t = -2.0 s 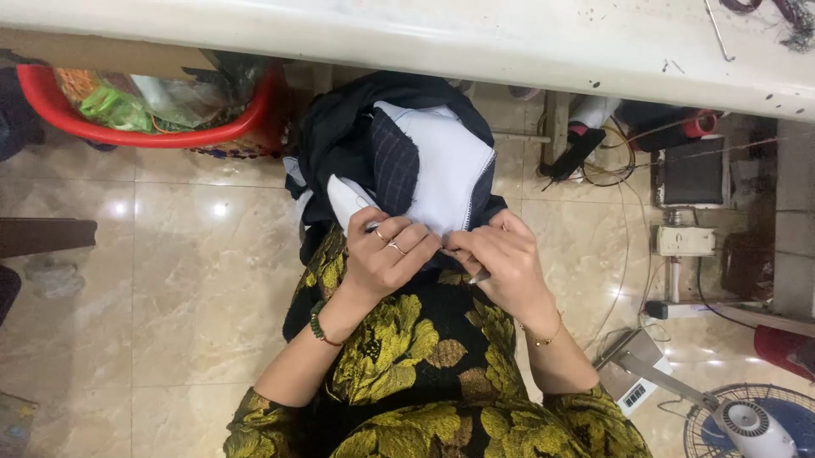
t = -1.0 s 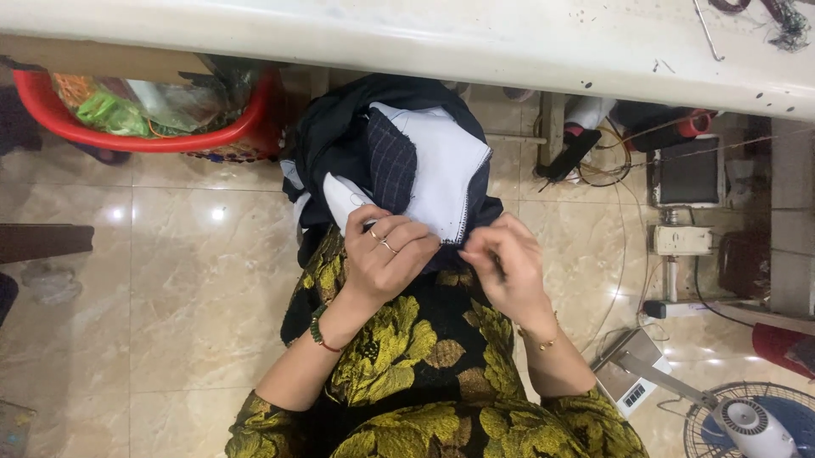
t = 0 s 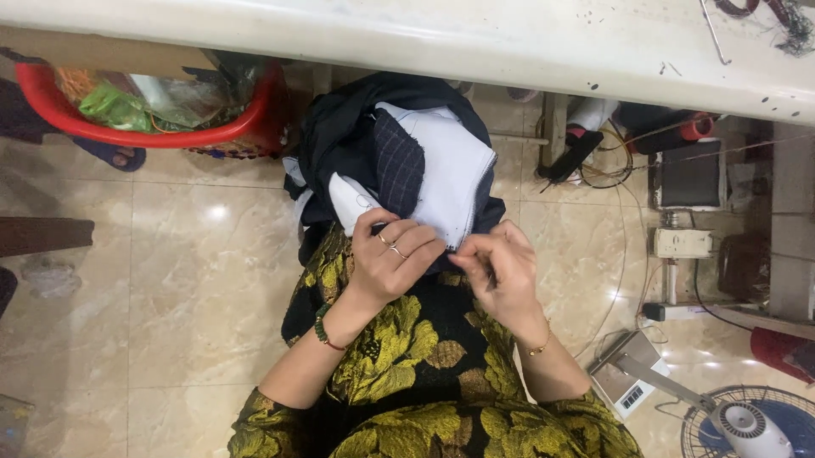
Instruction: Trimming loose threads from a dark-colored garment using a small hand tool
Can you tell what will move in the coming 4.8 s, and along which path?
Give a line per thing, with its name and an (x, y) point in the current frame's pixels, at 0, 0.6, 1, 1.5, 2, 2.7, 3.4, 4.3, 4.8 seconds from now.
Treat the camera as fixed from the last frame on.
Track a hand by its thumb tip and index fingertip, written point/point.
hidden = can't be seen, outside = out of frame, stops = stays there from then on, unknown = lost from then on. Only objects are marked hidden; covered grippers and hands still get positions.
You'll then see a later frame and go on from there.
dark navy plaid garment with white lining: (400, 165) (403, 166) (405, 159) (409, 163) (410, 163) (415, 167) (421, 169) (417, 160) (419, 159)
small metal thread snips: (488, 271) (523, 264) (516, 250) (507, 232) (499, 215) (531, 222) (562, 229) (481, 228) (497, 232)
left hand: (442, 240)/(441, 247) (445, 232)/(440, 244) (442, 203)/(435, 206) (438, 225)/(424, 207) (437, 218)/(425, 205) (431, 201)/(414, 217) stops
right hand: (458, 252)/(459, 252) (502, 242)/(499, 246) (452, 223)/(452, 212) (489, 197)/(478, 214) (452, 214)/(460, 205) (486, 173)/(465, 198) (605, 184)/(575, 215) (460, 232)/(473, 220) (476, 235)/(486, 225)

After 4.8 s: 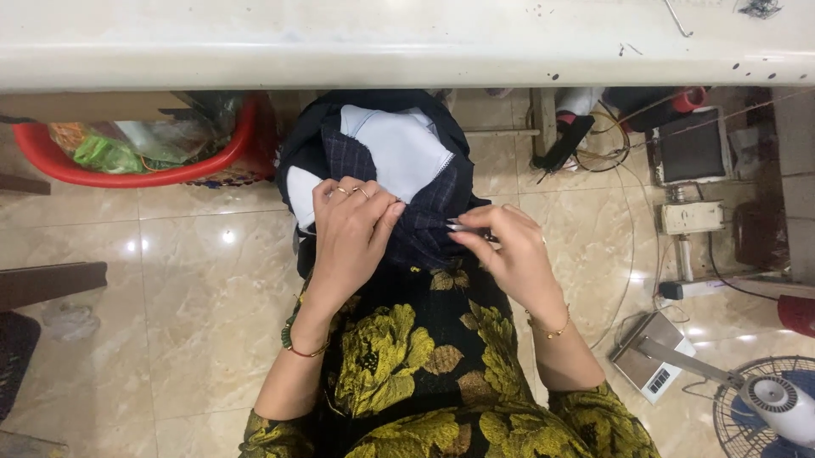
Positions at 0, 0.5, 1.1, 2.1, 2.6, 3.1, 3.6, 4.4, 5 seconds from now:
dark navy plaid garment with white lining: (386, 168) (384, 171) (393, 173) (400, 168) (388, 168) (393, 163) (407, 172) (399, 158) (396, 188)
small metal thread snips: (474, 230) (449, 227) (485, 224) (510, 198) hidden hidden hidden hidden (513, 210)
left hand: (402, 202)/(392, 219) (403, 200)/(394, 218) (407, 202)/(395, 218) (362, 205)/(337, 172) (342, 177)/(344, 154) (358, 160)/(360, 162) (396, 148)/(392, 163) (337, 143)/(350, 175) (316, 195)/(334, 209)
right hand: (454, 235)/(462, 225) (437, 230)/(441, 229) (445, 220)/(447, 215) (521, 133)/(511, 145) (497, 168)/(497, 154) (430, 221)/(427, 182) (442, 170)/(442, 138) (475, 187)/(478, 179) (471, 167)/(469, 168)

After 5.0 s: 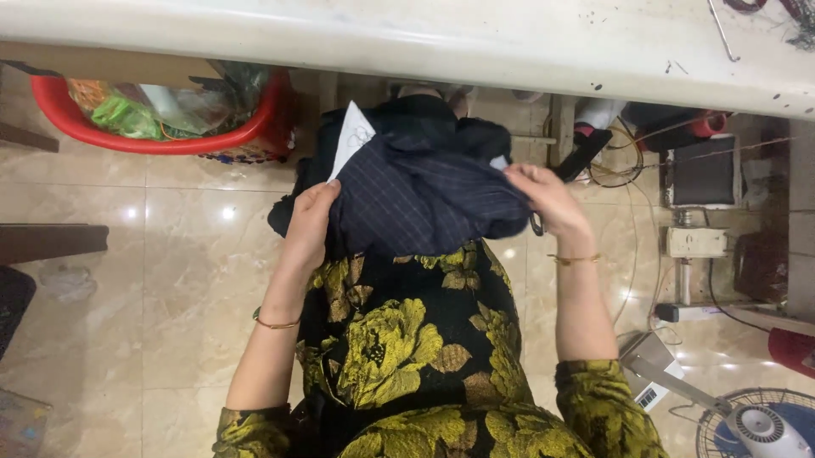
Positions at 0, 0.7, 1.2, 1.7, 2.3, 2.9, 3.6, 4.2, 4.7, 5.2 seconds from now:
dark navy plaid garment with white lining: (420, 184) (409, 184) (415, 189) (408, 174) (402, 166) (360, 178) (408, 183) (408, 187) (404, 186) (403, 177)
left hand: (340, 183)/(356, 199) (378, 174)/(381, 171) (403, 167)/(397, 169) (322, 204)/(301, 169) (286, 189)/(295, 191) (475, 246)/(470, 284) (384, 218)/(370, 208) (394, 227)/(390, 210) (396, 218)/(389, 208) (420, 211)/(416, 198)
right hand: (498, 172)/(494, 172) (435, 170)/(437, 160) (448, 157)/(453, 166) (501, 135)/(502, 139) (521, 136)/(523, 143) (492, 244)/(523, 194) (501, 171)/(503, 191) (505, 174)/(503, 191) (511, 173)/(505, 177) (521, 181)/(543, 157)

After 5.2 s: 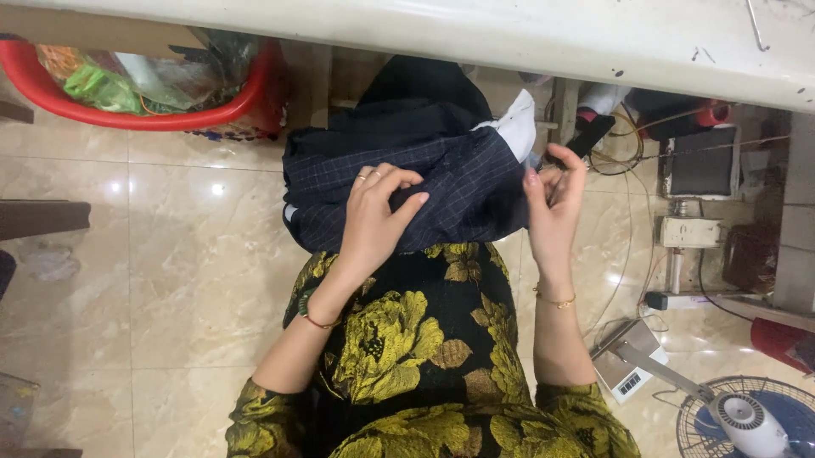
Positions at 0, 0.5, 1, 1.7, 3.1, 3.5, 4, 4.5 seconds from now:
dark navy plaid garment with white lining: (407, 163) (417, 170) (414, 173) (402, 177) (411, 167) (414, 167) (418, 162) (412, 179)
small metal thread snips: hidden hidden hidden hidden (475, 237) (476, 239) (504, 238) (544, 237)
left hand: (424, 199)/(420, 185) (438, 204)/(418, 223) (411, 203)/(406, 205) (411, 239)/(408, 247) (436, 201)/(445, 206) (431, 219)/(429, 212) (460, 207)/(454, 185) (465, 238)/(468, 231)
right hand: (531, 170)/(556, 145) (480, 180)/(477, 188) (486, 185)/(488, 194) (483, 204)/(468, 198) (484, 207)/(481, 208) (487, 203)/(488, 209) (477, 203)/(461, 192) (494, 211)/(510, 211)

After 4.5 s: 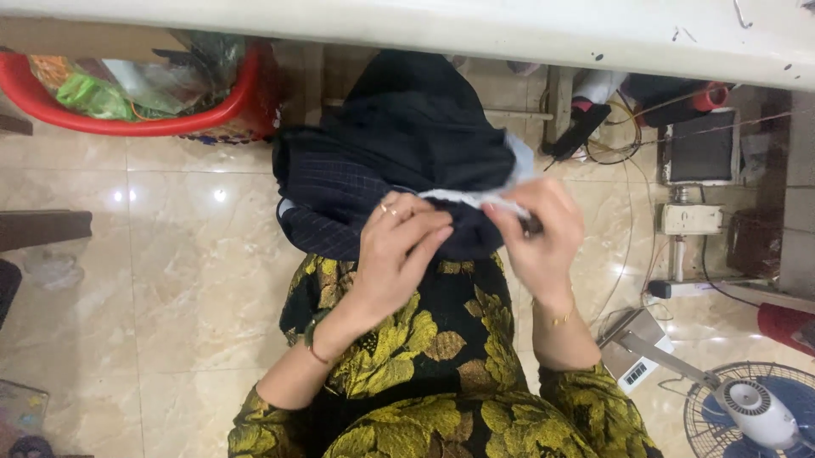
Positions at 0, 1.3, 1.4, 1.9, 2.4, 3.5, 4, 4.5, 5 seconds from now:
dark navy plaid garment with white lining: (395, 172) (414, 189) (408, 186) (391, 181) (391, 167) (394, 173) (393, 172) (395, 172) (417, 164)
small metal thread snips: (528, 224) hidden hidden (501, 197) (447, 227) (429, 220) (430, 240) (439, 252) (441, 228)
left hand: (450, 227)/(452, 221) (417, 180)/(445, 168) (404, 192)/(417, 164) (409, 226)/(376, 208) (407, 190)/(396, 200) (408, 212)/(410, 216) (405, 217)/(409, 214) (404, 216)/(409, 212) (402, 211)/(401, 205)
right hand: (478, 200)/(494, 199) (472, 219)/(480, 190) (474, 208)/(467, 177) (498, 195)/(486, 163) (443, 232)/(419, 221) (426, 223)/(415, 207) (438, 214)/(409, 232) (420, 220)/(412, 238) (412, 231)/(421, 215)

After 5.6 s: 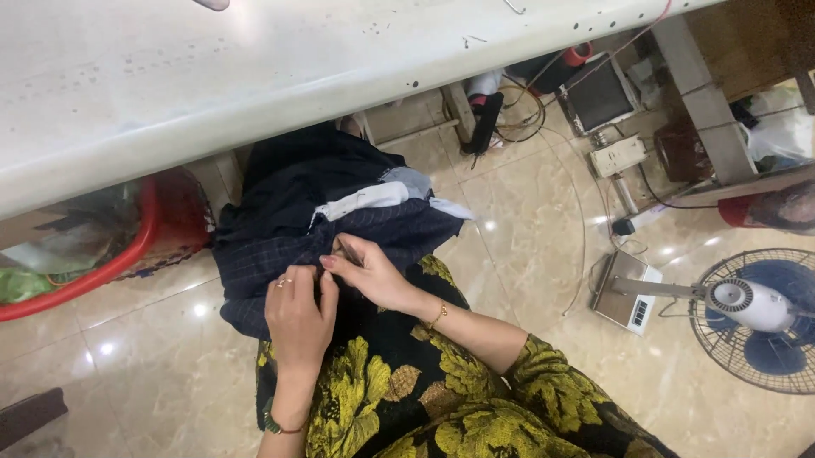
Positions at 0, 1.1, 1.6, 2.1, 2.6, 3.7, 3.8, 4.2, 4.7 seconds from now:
dark navy plaid garment with white lining: (325, 223) (287, 248) (284, 251) (288, 251) (287, 254) (293, 251) (294, 249) (280, 253) (299, 239)
small metal thread snips: (349, 254) (358, 311) (357, 314) (364, 313) (378, 318) (383, 317) (382, 312) (372, 275) (360, 231)
left hand: (326, 271)/(319, 279) (298, 277)/(316, 292) (304, 279)/(318, 296) (313, 287)/(320, 304) (325, 303)/(322, 319) (335, 301)/(332, 319) (317, 291)/(327, 310) (341, 284)/(354, 301) (331, 251)/(343, 267)
right hand: (324, 258)/(334, 265) (350, 284)/(327, 308) (341, 290)/(328, 310) (342, 289)/(334, 308) (346, 296)/(347, 314) (350, 295)/(351, 313) (353, 279)/(347, 302) (348, 271)/(347, 265) (347, 233)/(352, 243)

